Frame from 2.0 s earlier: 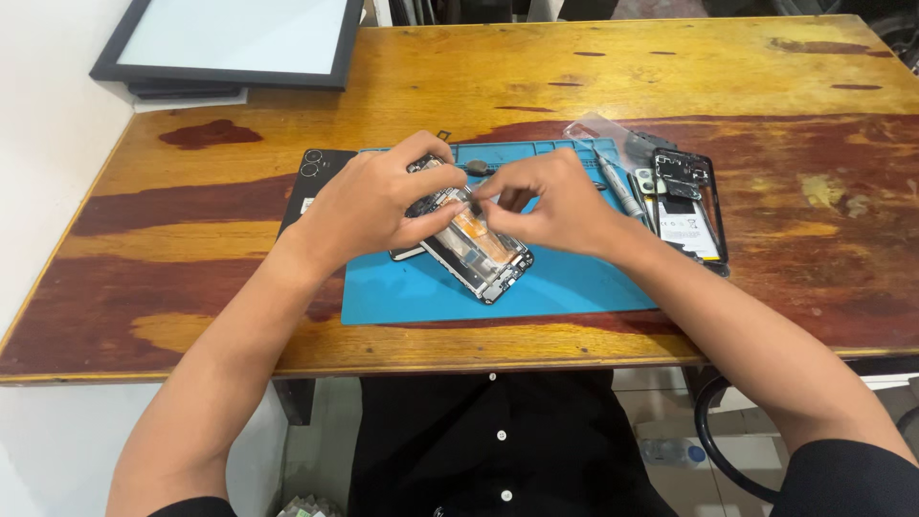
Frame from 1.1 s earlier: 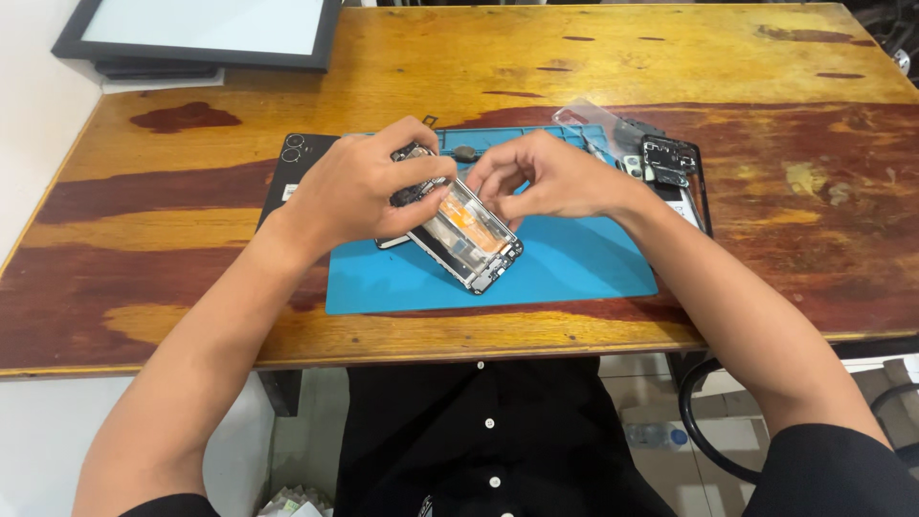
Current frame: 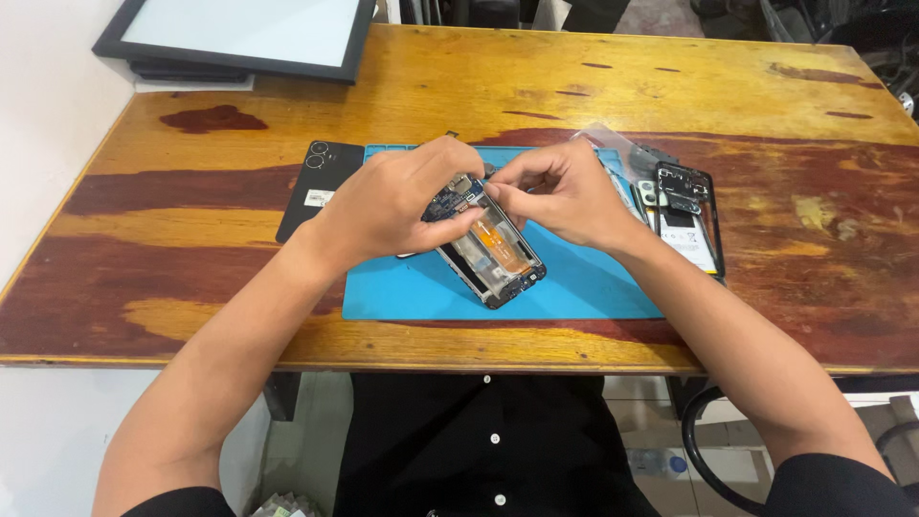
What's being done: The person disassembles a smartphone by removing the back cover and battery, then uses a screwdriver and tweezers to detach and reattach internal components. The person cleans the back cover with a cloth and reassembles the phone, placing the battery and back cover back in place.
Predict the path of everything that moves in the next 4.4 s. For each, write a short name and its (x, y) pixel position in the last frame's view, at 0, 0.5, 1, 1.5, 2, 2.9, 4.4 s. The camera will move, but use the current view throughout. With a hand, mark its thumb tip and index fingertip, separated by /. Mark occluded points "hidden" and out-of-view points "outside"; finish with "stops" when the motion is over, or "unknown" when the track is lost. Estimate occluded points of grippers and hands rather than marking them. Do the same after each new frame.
opened phone chassis with circuit board and orange flex cable: (482, 241) (482, 242) (486, 244) (481, 219) (508, 249) (554, 175) (488, 183)
left hand: (480, 217)/(476, 175) (483, 216)/(480, 174) (483, 201)/(481, 159) (465, 161)/(461, 174) (436, 154)/(427, 156) (470, 245)/(447, 195) (469, 216)/(485, 139)
right hand: (495, 192)/(489, 196) (499, 201)/(492, 195) (495, 184)/(491, 203) (487, 273)/(488, 183) (528, 292)/(493, 216) (564, 217)/(557, 141) (512, 239)/(475, 161)

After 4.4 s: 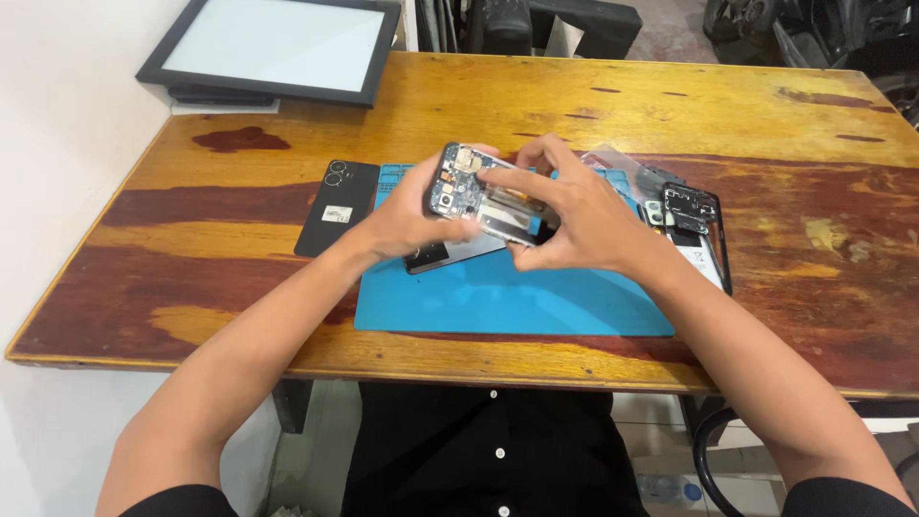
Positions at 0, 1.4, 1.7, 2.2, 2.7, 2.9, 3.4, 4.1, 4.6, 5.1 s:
opened phone chassis with circuit board and orange flex cable: (497, 200) (511, 193) (511, 193) (510, 198) (510, 200) (509, 197) (494, 220) (488, 252) stops
left hand: (477, 231)/(494, 158) (481, 185)/(475, 145) (479, 186)/(473, 148) (481, 188)/(477, 156) (482, 188)/(482, 161) (476, 186)/(474, 146) (475, 166)/(483, 162) (482, 191)/(491, 178) stops
right hand: (519, 254)/(484, 179) (529, 238)/(500, 158) (530, 240)/(500, 158) (532, 244)/(501, 159) (527, 246)/(500, 155) (527, 246)/(502, 155) (511, 235)/(499, 161) (508, 190)/(498, 193) stops

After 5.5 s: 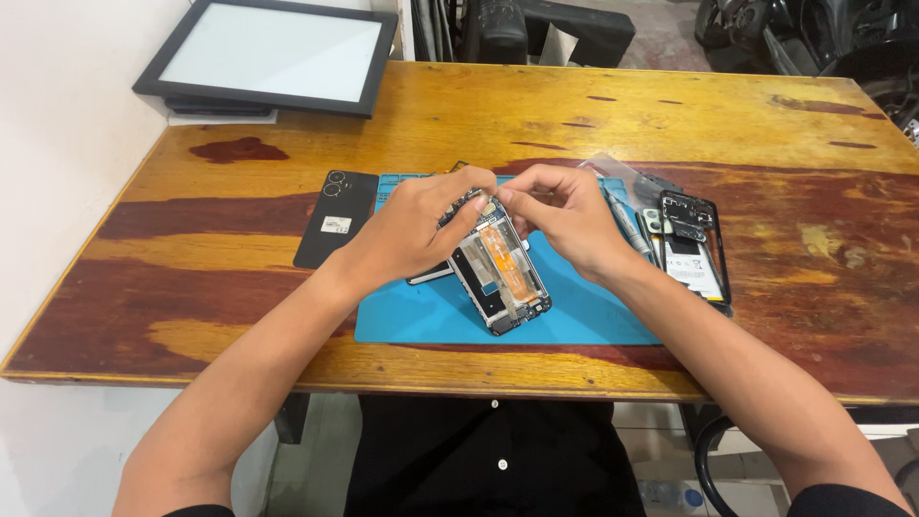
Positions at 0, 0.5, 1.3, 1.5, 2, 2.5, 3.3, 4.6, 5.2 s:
left hand: (486, 202)/(490, 190) (485, 200)/(489, 189) (488, 200)/(494, 190) (489, 199)/(496, 189) (492, 201)/(494, 177) (494, 203)/(498, 190) (492, 202)/(500, 193) (489, 200)/(497, 166) (493, 200)/(498, 181)

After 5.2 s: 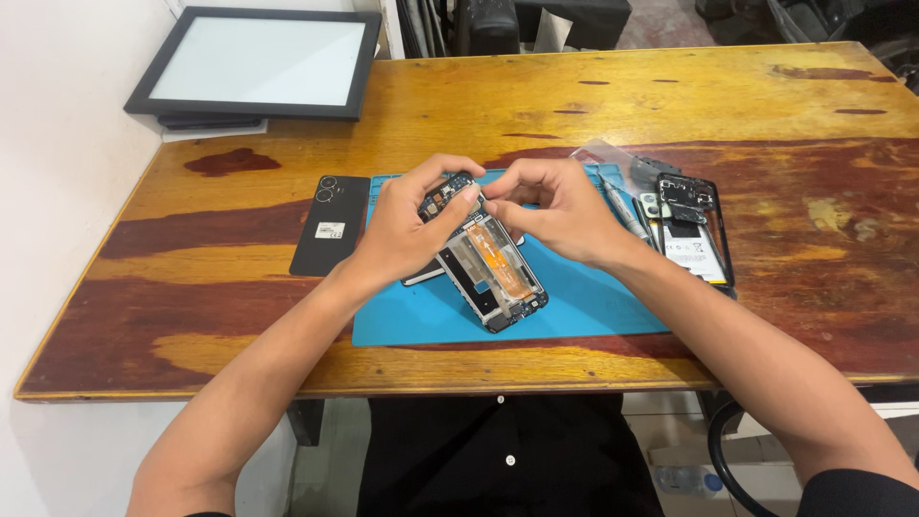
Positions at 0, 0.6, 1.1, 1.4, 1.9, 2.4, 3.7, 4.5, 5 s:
left hand: (475, 194)/(480, 175) (475, 201)/(478, 185) (476, 205)/(479, 189) (476, 205)/(481, 185) (476, 205)/(479, 184) (474, 203)/(478, 186) (472, 200)/(478, 186) (474, 209)/(482, 193) (475, 209)/(483, 193)

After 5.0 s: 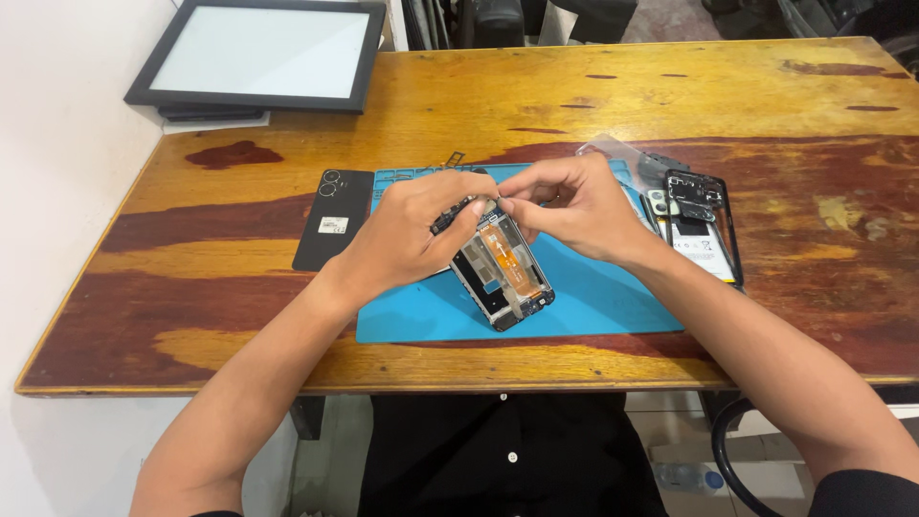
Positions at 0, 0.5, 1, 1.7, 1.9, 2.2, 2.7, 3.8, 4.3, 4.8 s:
left hand: (483, 207)/(492, 191) (482, 205)/(491, 190) (483, 206)/(492, 190) (485, 205)/(492, 191) (484, 203)/(491, 189) (484, 203)/(490, 180) (485, 200)/(491, 171) (493, 205)/(479, 181) (493, 208)/(481, 181) (495, 214)/(487, 182)

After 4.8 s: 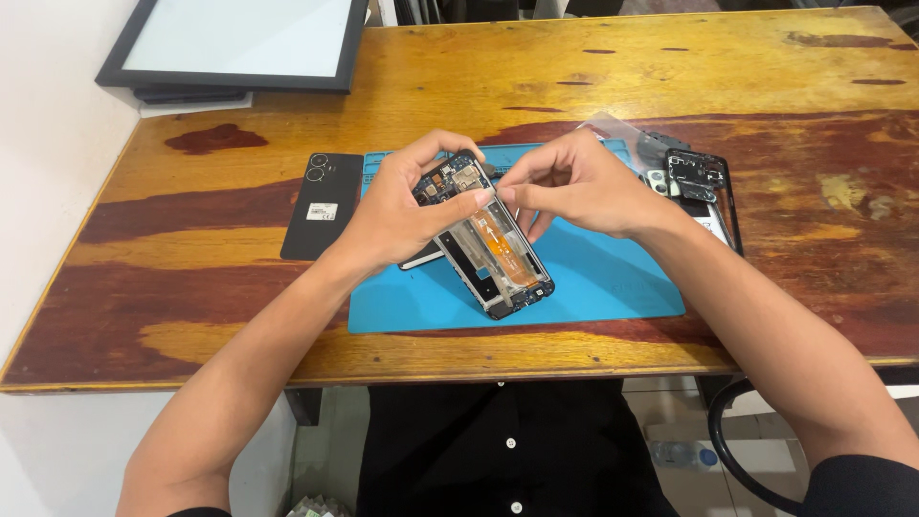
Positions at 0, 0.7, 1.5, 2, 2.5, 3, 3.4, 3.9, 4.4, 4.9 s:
opened phone chassis with circuit board and orange flex cable: (484, 237) (483, 236) (482, 234) (481, 234) (480, 234) (466, 221) (459, 217) stops
left hand: (489, 200)/(481, 167) (482, 196)/(484, 166) (487, 195)/(477, 164) (486, 192)/(476, 166) (481, 188)/(472, 166) (472, 173)/(458, 151) (460, 167)/(448, 148) (455, 165)/(444, 152) (452, 165)/(441, 152) (427, 134)/(445, 131)
right hand: (507, 193)/(497, 201) (512, 205)/(503, 202) (507, 209)/(500, 203) (501, 195)/(498, 204) (498, 198)/(497, 206) (489, 190)/(474, 183) (486, 198)/(480, 196) (494, 211)/(497, 218) (512, 230)/(519, 243) (493, 216)/(498, 235)

